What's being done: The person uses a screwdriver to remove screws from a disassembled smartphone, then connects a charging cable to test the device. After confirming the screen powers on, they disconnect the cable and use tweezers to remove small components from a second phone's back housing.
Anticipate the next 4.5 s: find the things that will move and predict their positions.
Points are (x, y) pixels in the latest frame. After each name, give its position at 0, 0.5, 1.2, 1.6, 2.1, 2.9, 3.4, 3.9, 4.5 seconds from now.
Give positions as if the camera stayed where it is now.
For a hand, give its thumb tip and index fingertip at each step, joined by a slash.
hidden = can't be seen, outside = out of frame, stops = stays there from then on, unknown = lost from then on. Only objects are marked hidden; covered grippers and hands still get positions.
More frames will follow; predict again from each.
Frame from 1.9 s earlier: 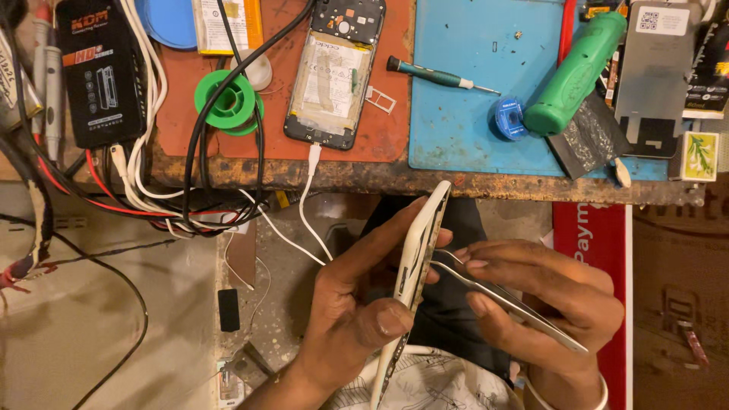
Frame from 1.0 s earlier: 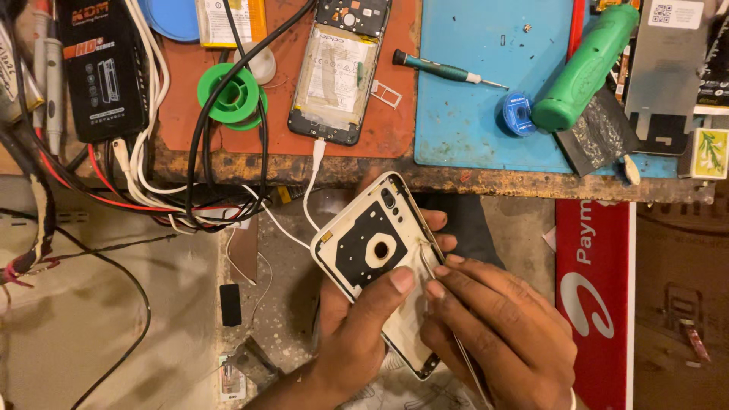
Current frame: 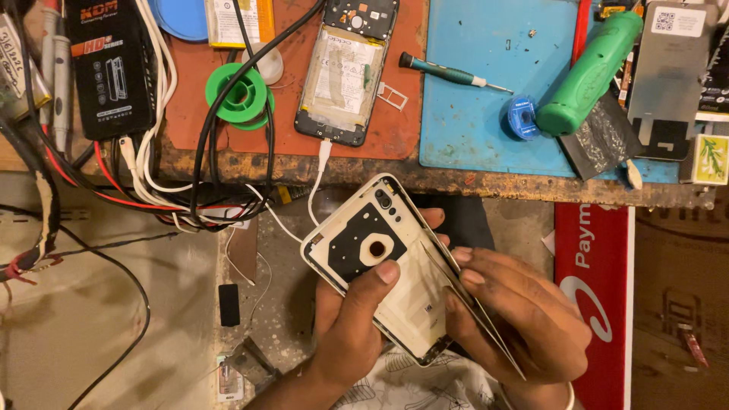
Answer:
white phone back housing: (385, 269) (385, 267) (378, 251) (361, 247) (363, 236) (365, 223) stops
curved metal tweezers: (478, 313) (485, 309) (446, 313) (449, 311) (639, 216) (611, 46) (680, 48) (621, 44) (543, 64)
green precision screwdriver: (452, 74) (452, 74) (452, 74) (452, 74) (452, 74) (535, 8) (611, 8) (550, 15) (478, 39)
left hand: (389, 264)/(403, 207) (388, 264)/(384, 192) (402, 243)/(399, 212) (384, 225)/(372, 204) (374, 212)/(360, 191) (376, 199)/(363, 180) (378, 196)/(362, 171) (375, 199)/(362, 176) (375, 199)/(366, 179)
right hand: (450, 288)/(476, 272) (456, 283)/(471, 265) (420, 277)/(428, 264) (427, 278)/(446, 275) (625, 189)/(627, 175) (548, 52)/(575, 42) (619, 41)/(656, 34) (562, 42)/(591, 33) (485, 64)/(511, 57)

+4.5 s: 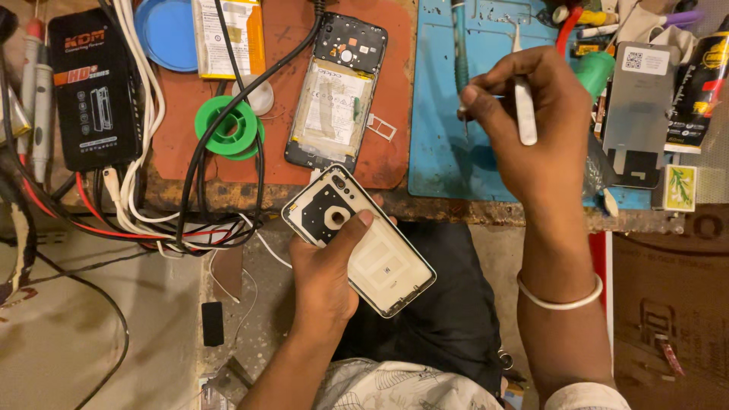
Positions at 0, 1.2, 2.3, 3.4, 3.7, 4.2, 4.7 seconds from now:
white phone back housing: (359, 240) (361, 263) (356, 266) (338, 301) (308, 304) (206, 312) (217, 310)
curved metal tweezers: (522, 89) (651, 163) (645, 159) (645, 247) (630, 252) (636, 255) (621, 250)
green precision screwdriver: (461, 66) (436, 89) stops
green cylindrical tool: (590, 77) (593, 94) (573, 84) stops
small blue spool: (507, 145) (507, 145) (617, 112) (597, 112) stops
left hand: (365, 215)/(356, 196) (367, 240)/(353, 207) (364, 242)/(354, 216) (341, 277)/(331, 250) (307, 283)/(293, 255) (199, 293)/(166, 262) (210, 290)/(182, 260)
right hand: (468, 88)/(492, 81) (605, 164)/(623, 156) (608, 143)/(622, 151) (609, 216)/(628, 225) (594, 224)/(614, 231) (601, 236)/(617, 238) (616, 259)/(628, 219)

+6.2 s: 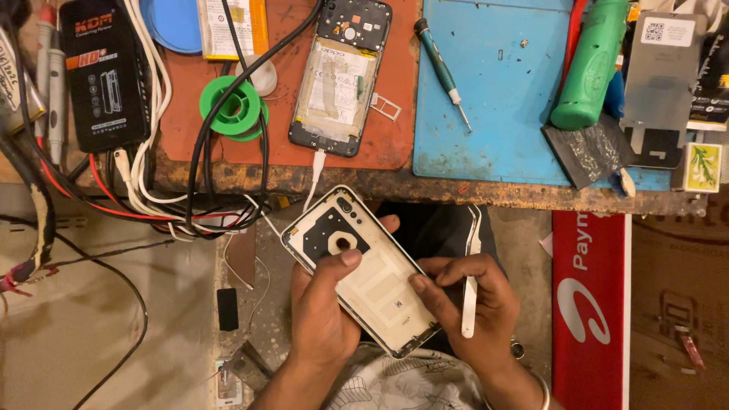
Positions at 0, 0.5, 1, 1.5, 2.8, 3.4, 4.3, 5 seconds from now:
curved metal tweezers: (470, 276) (477, 266) (567, 242) (683, 172) (604, 84) (691, 121) (614, 127) (589, 124)
green precision screwdriver: (442, 73) (442, 73) (442, 73) (442, 73) (442, 73) (442, 73) (539, 65) (538, 71)
green cylindrical tool: (591, 64) (591, 64) (591, 64) (591, 64) (611, 48) (627, 56) stops
worn black flat battery: (589, 151) (589, 151) (589, 151) (609, 148) (696, 112) stops
left hand: (350, 254)/(362, 213) (334, 267)/(377, 215) (320, 254)/(346, 193) (328, 250)/(355, 192) (334, 246)/(365, 195) (332, 246)/(360, 193) (330, 242)/(361, 190) (326, 242)/(358, 190)
right hand: (421, 280)/(443, 276) (432, 275)/(456, 271) (498, 218)/(537, 223) (583, 170)/(649, 170) (543, 106)/(582, 82) (614, 127)/(653, 104) (551, 100)/(593, 109) (540, 104)/(575, 104)

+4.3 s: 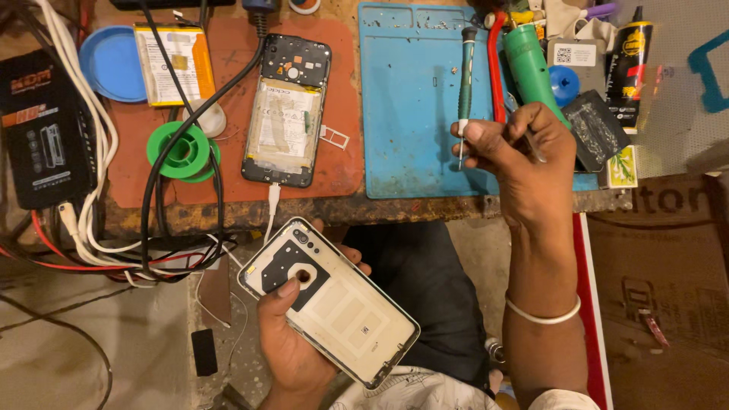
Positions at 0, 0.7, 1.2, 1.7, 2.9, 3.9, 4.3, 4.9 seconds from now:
white phone back housing: (329, 303) (327, 303) (327, 304) (327, 306) (335, 304) (349, 303) (358, 295) (337, 311)
curved metal tweezers: (533, 146) (511, 145) (512, 119) (534, 61) (475, 125) (493, 144) (506, 156) (456, 316)
green precision screwdriver: (465, 97) (463, 103) (476, 88) (521, 19) (392, 121) (378, 142) (361, 145) (361, 145)
left hand: (288, 282)/(318, 227) (284, 283)/(315, 228) (284, 284)/(316, 229) (284, 285)/(316, 231) (237, 261)/(337, 222) (247, 271)/(333, 205) (277, 284)/(315, 213) (228, 271)/(342, 214)
right hand: (476, 128)/(513, 132) (467, 132)/(496, 129) (466, 116)/(499, 112) (481, 56)/(523, 50) (428, 147)/(461, 146) (429, 158)/(464, 150) (437, 165)/(471, 165) (455, 355)/(470, 303)

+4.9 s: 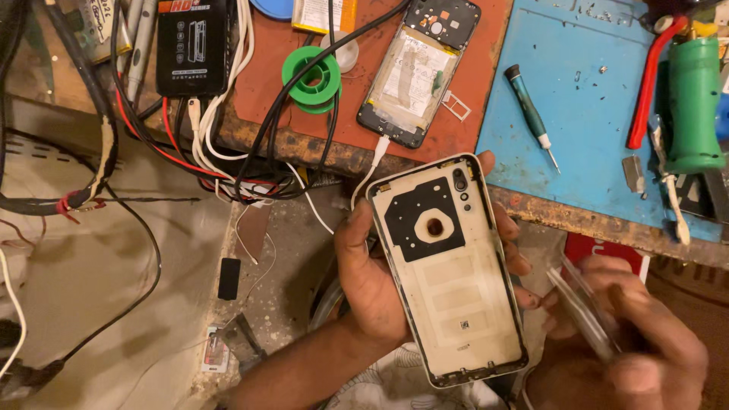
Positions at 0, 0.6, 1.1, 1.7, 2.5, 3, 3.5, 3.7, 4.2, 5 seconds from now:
white phone back housing: (447, 271) (441, 274) (438, 271) (433, 264) (431, 259) (426, 254) (434, 248) (435, 252) (420, 254) (411, 256)
curved metal tweezers: (587, 313) (462, 344) (457, 339) (460, 325) (520, 316) (523, 317) (492, 339) (508, 318) (495, 325) (477, 340)
tiny dark phone button strip: hidden hidden hidden (398, 277) (455, 261) (453, 270) (413, 291) (435, 279) (431, 265) (426, 280)
left hand: (352, 198)/(476, 180) (333, 195)/(481, 185) (337, 194)/(481, 184) (335, 200)/(477, 186) (327, 211)/(457, 171) (324, 209)/(446, 171) (334, 216)/(441, 178) (353, 213)/(433, 179) (318, 211)/(438, 185) (309, 223)/(443, 179)
right hand: (584, 349)/(599, 307) (455, 332)/(475, 339) (453, 322)/(465, 329) (459, 313)/(465, 324) (518, 316)/(536, 313) (502, 313)/(521, 315) (487, 339)/(497, 334) (508, 313)/(509, 321) (490, 325)/(499, 318) (475, 340)/(481, 341)

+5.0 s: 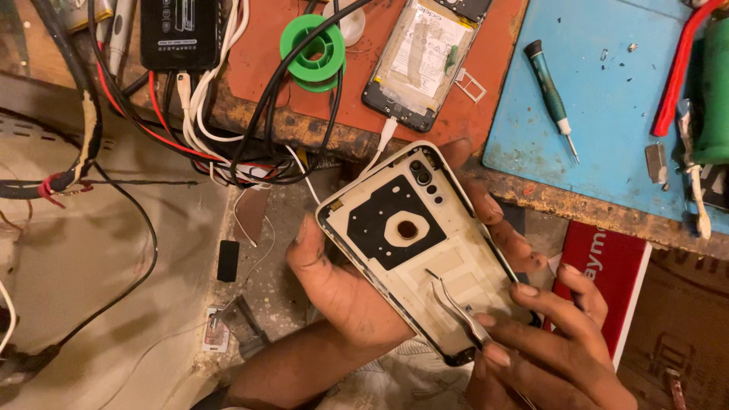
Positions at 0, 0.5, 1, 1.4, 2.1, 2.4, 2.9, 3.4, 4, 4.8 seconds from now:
white phone back housing: (421, 253) (456, 265) (467, 292) (468, 291) (474, 297) (473, 295) (475, 295) (442, 272) (443, 268) (445, 280)
curved metal tweezers: (484, 339) (554, 330) (565, 325) (626, 327) (600, 320) (606, 317) (606, 319) (577, 290) (578, 316) (585, 293)
tiny dark phone button strip: (432, 273) (478, 283) (480, 268) (491, 270) (508, 301) (513, 300) (512, 300) (500, 273) (497, 289) (506, 295)
left hand: (308, 213)/(461, 167) (420, 222)/(398, 138) (473, 280)/(475, 249) (481, 278)/(481, 258) (496, 314)/(497, 287) (502, 310)/(496, 292) (497, 307)/(494, 284) (437, 248)/(365, 153) (486, 270)/(400, 172) (464, 294)/(381, 201)
right hand: (482, 338)/(489, 341) (557, 338)/(569, 329) (564, 335)/(573, 329) (596, 346)/(641, 325) (519, 313)/(582, 319) (522, 311)/(598, 324) (522, 314)/(598, 318) (511, 286)/(574, 292) (499, 308)/(568, 311) (526, 301)/(578, 308)

